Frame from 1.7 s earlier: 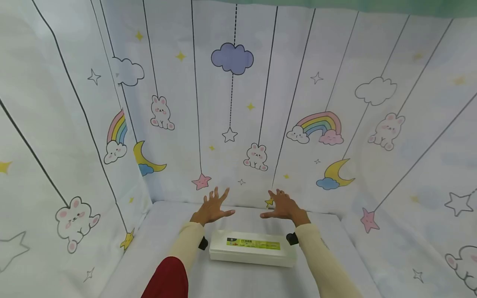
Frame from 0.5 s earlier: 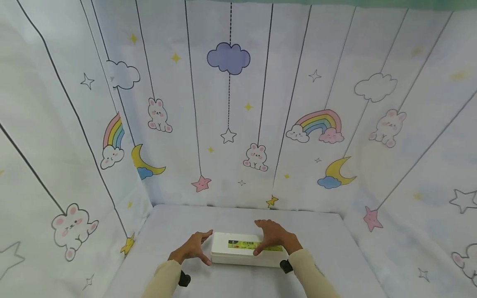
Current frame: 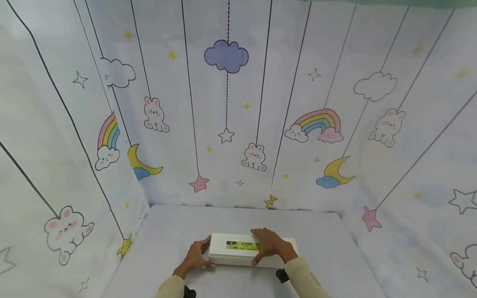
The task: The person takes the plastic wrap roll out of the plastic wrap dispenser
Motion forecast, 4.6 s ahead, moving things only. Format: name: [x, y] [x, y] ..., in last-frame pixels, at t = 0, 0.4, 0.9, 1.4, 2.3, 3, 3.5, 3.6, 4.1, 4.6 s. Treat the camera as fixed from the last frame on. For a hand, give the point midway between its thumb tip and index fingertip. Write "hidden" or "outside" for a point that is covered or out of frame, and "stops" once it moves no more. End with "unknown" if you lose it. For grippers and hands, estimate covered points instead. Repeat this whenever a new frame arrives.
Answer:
white dispenser lid with green-yellow label: [253, 247] [253, 246] [253, 247] [257, 243] [268, 236] [274, 235] [280, 232] [281, 231] [285, 231] [289, 231]
right hand: [253, 248] [254, 250] [254, 250] [258, 247] [268, 240] [274, 240] [280, 239] [280, 238] [284, 236] [288, 237]

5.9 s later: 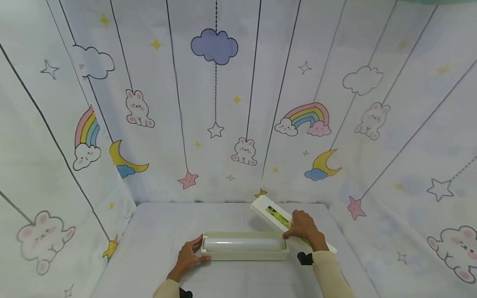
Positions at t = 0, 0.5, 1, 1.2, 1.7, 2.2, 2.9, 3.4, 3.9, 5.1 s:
white dispenser lid with green-yellow label: [291, 226] [295, 226] [298, 226] [299, 226] [302, 227] [305, 227] [308, 229] [309, 229] [312, 230] [315, 230]
right hand: [290, 230] [293, 231] [295, 230] [297, 230] [300, 231] [303, 231] [306, 232] [307, 232] [310, 234] [314, 234]

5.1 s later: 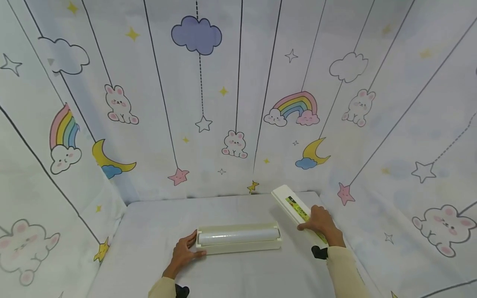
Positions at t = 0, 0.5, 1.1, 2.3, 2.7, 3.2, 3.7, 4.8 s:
white dispenser lid with green-yellow label: [307, 219] [309, 220] [311, 223] [313, 226] [314, 227] [315, 228] [315, 229] [314, 233]
right hand: [306, 223] [307, 224] [310, 226] [312, 229] [313, 230] [314, 231] [314, 233] [313, 236]

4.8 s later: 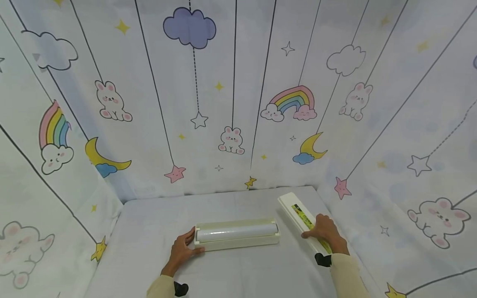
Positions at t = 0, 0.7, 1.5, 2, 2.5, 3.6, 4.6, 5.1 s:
white dispenser lid with green-yellow label: [312, 228] [311, 230] [310, 233] [309, 236] [308, 237] [305, 241] stops
right hand: [311, 231] [310, 234] [310, 237] [308, 239] [307, 241] [304, 246] [303, 247] [302, 249]

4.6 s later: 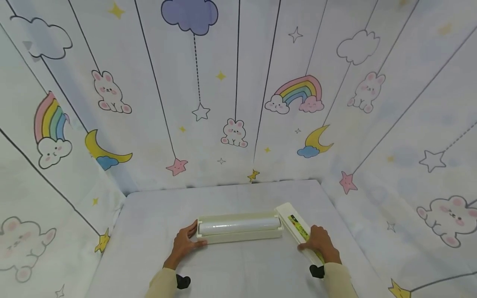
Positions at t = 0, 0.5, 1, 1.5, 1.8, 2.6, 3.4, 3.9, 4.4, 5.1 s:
right hand: [306, 242] [305, 245] [304, 246] [303, 237] [288, 214] [268, 223] [264, 226] [263, 225] [266, 221] [266, 217]

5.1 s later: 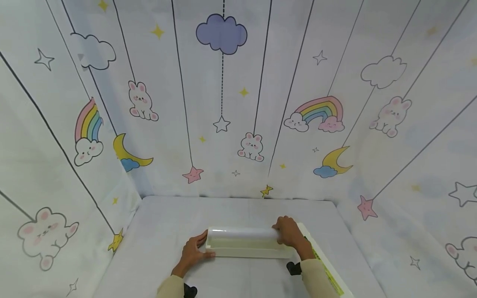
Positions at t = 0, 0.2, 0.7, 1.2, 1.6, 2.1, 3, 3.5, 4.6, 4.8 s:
plastic wrap roll: [248, 234] [248, 229] [247, 217] [245, 212] [246, 211] [247, 212] [245, 215] [246, 216] stops
right hand: [278, 234] [277, 231] [277, 219] [275, 214] [274, 213] [275, 214] [272, 215] [272, 217] [272, 222] [271, 223]

